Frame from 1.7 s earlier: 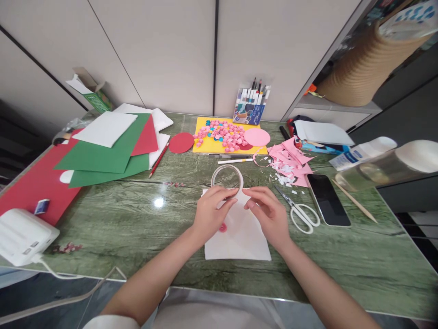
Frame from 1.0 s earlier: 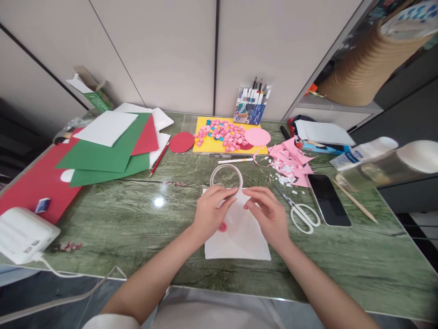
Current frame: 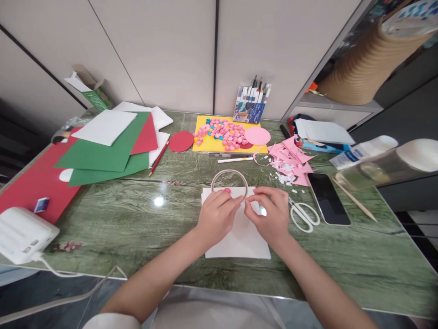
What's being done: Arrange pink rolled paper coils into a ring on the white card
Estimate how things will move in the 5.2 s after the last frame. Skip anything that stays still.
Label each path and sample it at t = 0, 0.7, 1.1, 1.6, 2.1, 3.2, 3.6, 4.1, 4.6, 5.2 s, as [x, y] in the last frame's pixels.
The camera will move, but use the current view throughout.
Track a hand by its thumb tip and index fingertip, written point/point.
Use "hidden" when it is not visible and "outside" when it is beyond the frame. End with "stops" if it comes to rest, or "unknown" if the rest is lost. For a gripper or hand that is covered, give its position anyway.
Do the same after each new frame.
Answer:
white tape roll: [229, 187] [206, 172] [193, 171] stops
small piece of white tape: hidden [257, 182] [244, 191] [240, 196] [239, 198] [237, 204] [236, 205] [235, 205] [234, 200] [227, 192]
left hand: [237, 204]/[242, 199] [215, 183]/[218, 178] [231, 192]/[235, 188] [240, 198]/[238, 199] [236, 199]/[234, 201] [236, 204]/[236, 207] [236, 206]/[236, 208] [234, 205]/[234, 207] [233, 203]/[230, 200] [228, 194]/[225, 192]
right hand: [250, 199]/[250, 201] [263, 186]/[259, 184] [254, 198]/[248, 193] [248, 202]/[240, 197] [247, 204]/[239, 199] [248, 205]/[238, 204] [249, 206]/[237, 205] [250, 203]/[242, 201] [257, 181]/[253, 177] [237, 147]/[236, 147]

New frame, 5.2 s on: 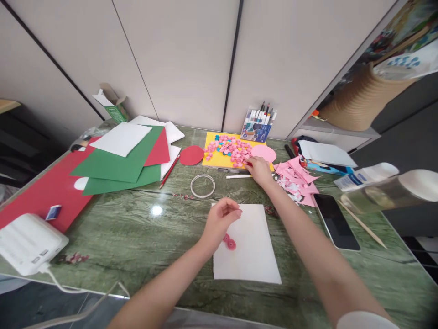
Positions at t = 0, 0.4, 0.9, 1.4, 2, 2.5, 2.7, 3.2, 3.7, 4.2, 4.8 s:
pink rolled paper coil: [246, 161] [246, 174] [257, 221] [261, 216] [259, 218] [258, 219] [258, 219] [257, 219] stops
small piece of white tape: [240, 210] [237, 203] hidden hidden [257, 223] [256, 222] hidden hidden hidden hidden hidden
left hand: [242, 212]/[238, 210] [238, 208]/[234, 206] [256, 226]/[252, 224] [258, 230]/[254, 228] [257, 224]/[255, 225] stops
right hand: [245, 164]/[244, 163] [248, 175]/[244, 175] [260, 224]/[254, 212] [263, 223]/[261, 220] [260, 223]/[257, 218] [260, 224]/[257, 220] [260, 224]/[257, 220] [260, 224]/[257, 221] [260, 224]/[256, 221] [258, 227]/[257, 224] [256, 225]/[256, 225]

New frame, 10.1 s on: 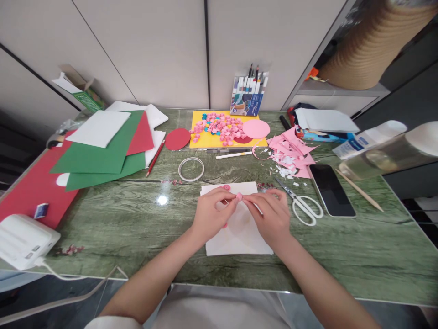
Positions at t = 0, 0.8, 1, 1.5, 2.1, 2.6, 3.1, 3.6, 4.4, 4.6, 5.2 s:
right hand: [247, 201]/[244, 200] [246, 201]/[244, 200] [246, 201]/[243, 200] [247, 200]/[245, 201] [248, 200]/[247, 203] [256, 191]/[254, 197] [301, 174]/[300, 163] [304, 178]/[301, 160] [262, 201]/[265, 204] [268, 190]/[270, 193] [275, 187]/[273, 184]

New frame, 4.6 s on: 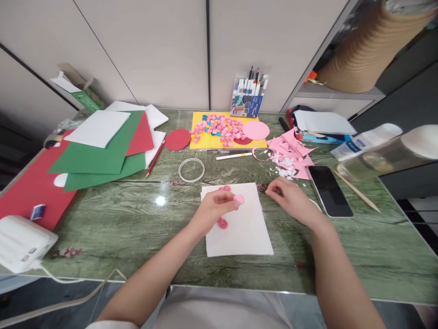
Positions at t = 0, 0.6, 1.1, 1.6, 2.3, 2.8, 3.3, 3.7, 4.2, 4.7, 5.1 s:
pink rolled paper coil: [239, 199] [240, 201] [239, 203] [254, 188] [238, 186] [235, 186] stops
left hand: [241, 203]/[238, 204] [242, 203]/[240, 205] [243, 204]/[241, 207] [239, 203]/[235, 208] [220, 196]/[228, 188] [218, 196]/[225, 189] [218, 196]/[224, 190] [218, 196]/[224, 190] [222, 198]/[230, 187] stops
right hand: [269, 191]/[270, 194] [276, 188]/[274, 185] [250, 212]/[242, 210] [261, 191]/[259, 192] [241, 186]/[245, 192] [237, 186]/[242, 192] [236, 187]/[241, 193] [237, 187]/[240, 192] [236, 186]/[240, 192] [237, 186]/[240, 192] [240, 180]/[242, 189]

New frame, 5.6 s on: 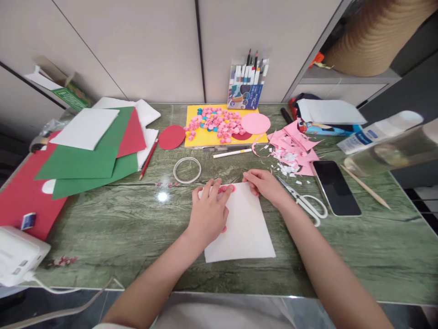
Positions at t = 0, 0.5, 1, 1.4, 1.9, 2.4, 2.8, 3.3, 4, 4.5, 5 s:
white tape roll: [187, 170] [187, 170] [187, 170] [187, 170] [187, 169] [212, 173] [210, 175] [212, 178] [213, 183] [214, 181] [183, 167]
small piece of white tape: hidden hidden hidden hidden hidden hidden hidden hidden hidden [246, 176] [238, 182]
left hand: [224, 203]/[231, 189] [225, 203]/[233, 189] [223, 205]/[233, 190] [228, 204]/[234, 190] [193, 181]/[193, 175] [218, 189]/[219, 187] [220, 188]/[220, 186] [222, 191]/[223, 187] [225, 196]/[226, 196] [225, 196]/[226, 195] [199, 179]/[199, 168]
right hand: [244, 173]/[244, 183] [245, 177]/[244, 186] [244, 176]/[243, 186] [242, 176]/[242, 185] [242, 176]/[243, 186] [234, 190]/[226, 174] [233, 190]/[224, 181] [235, 189]/[230, 181] [235, 191]/[235, 193] [250, 176]/[250, 177] [242, 183]/[240, 186]

